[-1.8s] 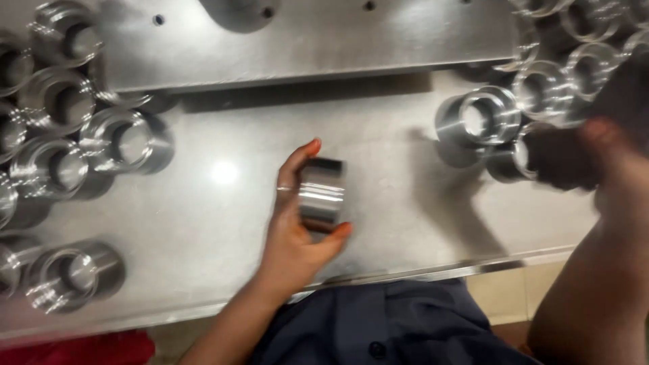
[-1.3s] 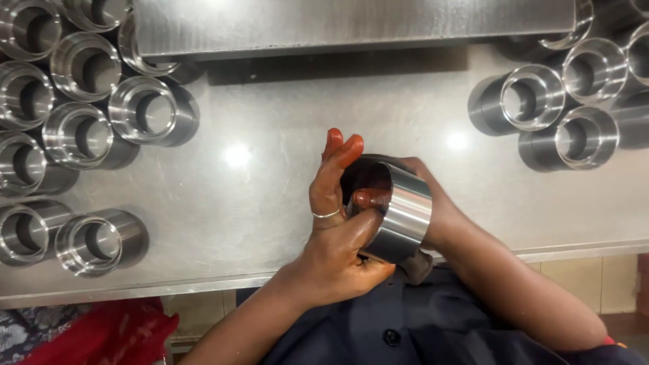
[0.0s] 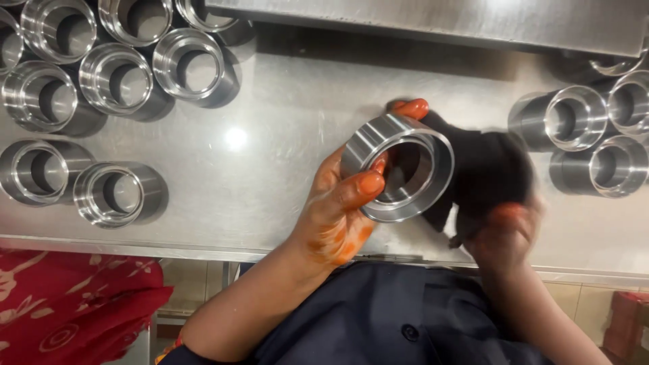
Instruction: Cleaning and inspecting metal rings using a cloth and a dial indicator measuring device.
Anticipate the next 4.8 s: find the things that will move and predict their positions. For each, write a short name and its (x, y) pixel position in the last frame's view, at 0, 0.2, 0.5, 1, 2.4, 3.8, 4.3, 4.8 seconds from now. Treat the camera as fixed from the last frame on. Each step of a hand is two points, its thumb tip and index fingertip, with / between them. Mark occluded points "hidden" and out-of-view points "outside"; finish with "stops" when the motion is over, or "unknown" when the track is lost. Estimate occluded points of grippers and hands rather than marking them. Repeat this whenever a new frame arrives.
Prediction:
dark brown cloth: (482, 172) (403, 220) (425, 166) (449, 145) (448, 156) (456, 151) (473, 195) (426, 186)
shiny steel ring: (399, 167) (392, 155) (375, 158) (397, 144) outside outside outside hidden
left hand: (368, 179)/(404, 116) (352, 147)/(378, 122) (322, 134)/(369, 117) (334, 119)/(377, 102) (413, 207)/(415, 193) (421, 145)/(408, 126) (478, 169)/(459, 151) (440, 167)/(420, 160)
right hand: (492, 213)/(481, 136) (401, 194)/(398, 146) (405, 213)/(414, 165) (458, 219)/(477, 196) outside outside (582, 188)/(542, 75) (439, 187)/(451, 171)

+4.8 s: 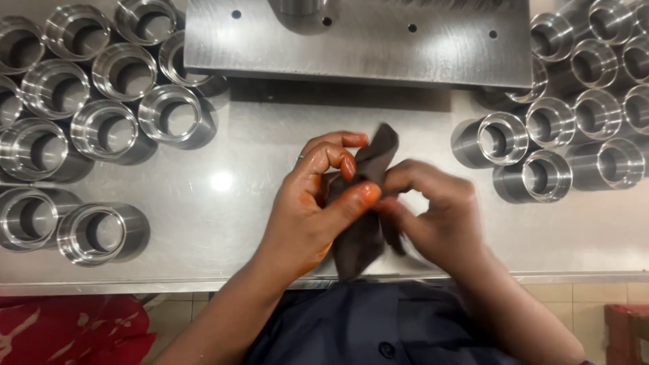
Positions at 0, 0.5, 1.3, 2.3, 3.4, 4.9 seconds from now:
dark brown cloth: (363, 203) (337, 166) (326, 169) (338, 186) (364, 240) (357, 192)
shiny steel ring: (174, 117) (174, 117) (174, 117) (174, 117) (174, 117) (391, 233)
left hand: (366, 185)/(351, 180) (252, 138)/(234, 126) (342, 232)/(316, 227) (287, 200)/(275, 188) (306, 177)/(302, 152) (384, 256)/(380, 246)
right hand: (379, 204)/(387, 189) (470, 131)/(471, 128) (405, 192)/(413, 169) (380, 125)/(378, 112) (442, 273)/(426, 258) (349, 213)/(341, 197)

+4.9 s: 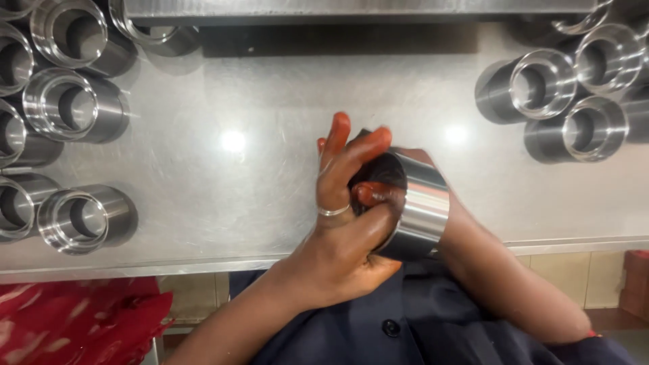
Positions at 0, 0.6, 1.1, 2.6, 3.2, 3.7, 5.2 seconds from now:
dark brown cloth: (367, 167) (406, 151) (403, 176) outside outside outside (416, 169)
shiny steel ring: (406, 206) (355, 174) (351, 147) outside outside outside (499, 72)
shiny steel ring: (86, 219) (86, 219) (86, 219) (173, 199) (373, 124) (367, 112) (385, 175)
left hand: (401, 237)/(397, 228) (313, 185)/(368, 119) (289, 134)/(329, 131) (211, 204)/(170, 182) (382, 182)/(382, 86) (390, 169)/(382, 86) (419, 215)/(403, 200)
right hand: (359, 191)/(350, 173) (362, 175)/(393, 168) (373, 175)/(384, 153) outside outside outside (395, 133)/(406, 105)

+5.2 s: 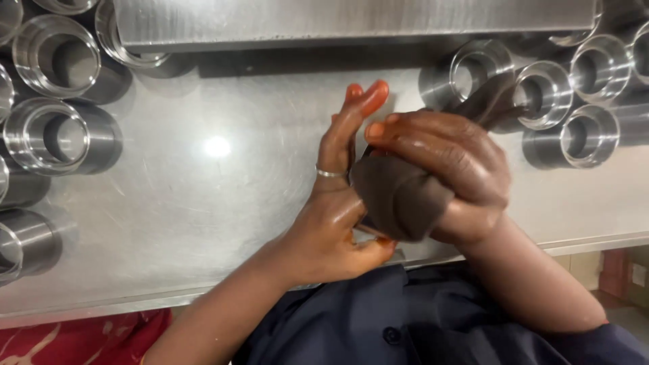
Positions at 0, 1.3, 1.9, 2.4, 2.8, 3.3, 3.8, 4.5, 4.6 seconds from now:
dark brown cloth: (406, 191) (399, 184) (471, 97) outside outside outside outside (471, 153) (483, 132)
shiny steel ring: (375, 203) (333, 173) (414, 38) outside outside outside outside (481, 131) (507, 126)
left hand: (409, 233)/(392, 220) (263, 129)/(319, 112) (301, 127)/(350, 75) (372, 144)/(379, 127) (371, 156)/(378, 141) (372, 161)/(379, 148) (350, 136)/(352, 125) (360, 138)/(363, 124) (360, 137)/(363, 124)
right hand: (383, 153)/(394, 125) (377, 201)/(402, 194) (446, 100)/(459, 91) outside outside outside unknown

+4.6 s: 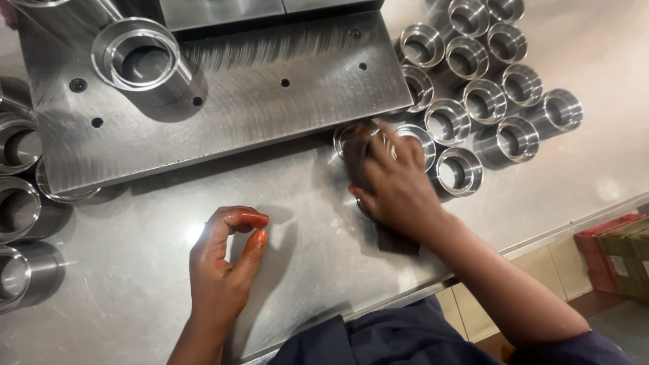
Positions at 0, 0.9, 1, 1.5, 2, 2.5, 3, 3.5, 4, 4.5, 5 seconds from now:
dark brown cloth: (373, 188) (393, 149) (394, 151) (425, 138) (476, 88) (476, 125) (338, 277) (327, 302) (408, 301) (330, 228) (316, 266)
shiny steel ring: (370, 198) (370, 198) (370, 198) (409, 159) (449, 107) stops
shiny steel ring: (59, 185) (59, 185) (59, 185) (59, 185) (59, 185) (59, 185) (59, 185) (59, 185) (59, 185) (172, 277) (332, 299)
shiny steel ring: (416, 146) (396, 118) (395, 116) hidden hidden hidden hidden hidden hidden hidden hidden
left hand: (261, 233)/(259, 223) (272, 235)/(267, 223) (269, 234)/(264, 221) (266, 232)/(260, 221) (267, 240)/(260, 230) (288, 252)/(273, 229) (334, 299)/(322, 267) (325, 337)/(299, 326) (171, 254)/(127, 238) (220, 286)/(186, 260) (337, 330)/(335, 323)
right hand: (357, 195)/(363, 171) (387, 167)/(374, 140) (387, 167)/(376, 139) (413, 151)/(413, 115) (460, 100)/(469, 64) (465, 146)/(460, 107) (362, 273)/(340, 262) (351, 317)/(335, 292) (449, 305)/(407, 313) (334, 254)/(315, 190) (300, 285)/(291, 264)

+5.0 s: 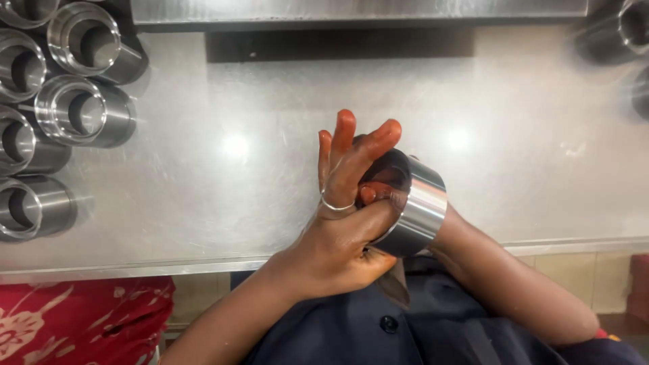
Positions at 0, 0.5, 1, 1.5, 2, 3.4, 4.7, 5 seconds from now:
dark brown cloth: (390, 172) (405, 135) (451, 154) (406, 182) (420, 142) outside (420, 167) (398, 230)
shiny steel ring: (404, 206) (401, 204) (360, 175) (351, 157) (360, 149) outside (540, 40) (540, 40)
shiny steel ring: (79, 109) (79, 109) (79, 109) (79, 109) (79, 109) (223, 147) (373, 149) (390, 166)
left hand: (394, 240)/(398, 231) (407, 237)/(390, 231) (378, 217)/(378, 133) (309, 153)/(345, 130) (309, 143)/(348, 123) (257, 173)/(231, 125) (382, 192)/(385, 178) (397, 204)/(400, 170)
right hand: (368, 185)/(362, 162) (372, 183)/(372, 155) (399, 174)/(404, 154) (381, 171)/(381, 136) (378, 207)/(382, 186) outside (398, 181)/(390, 166) (367, 145)/(364, 125)

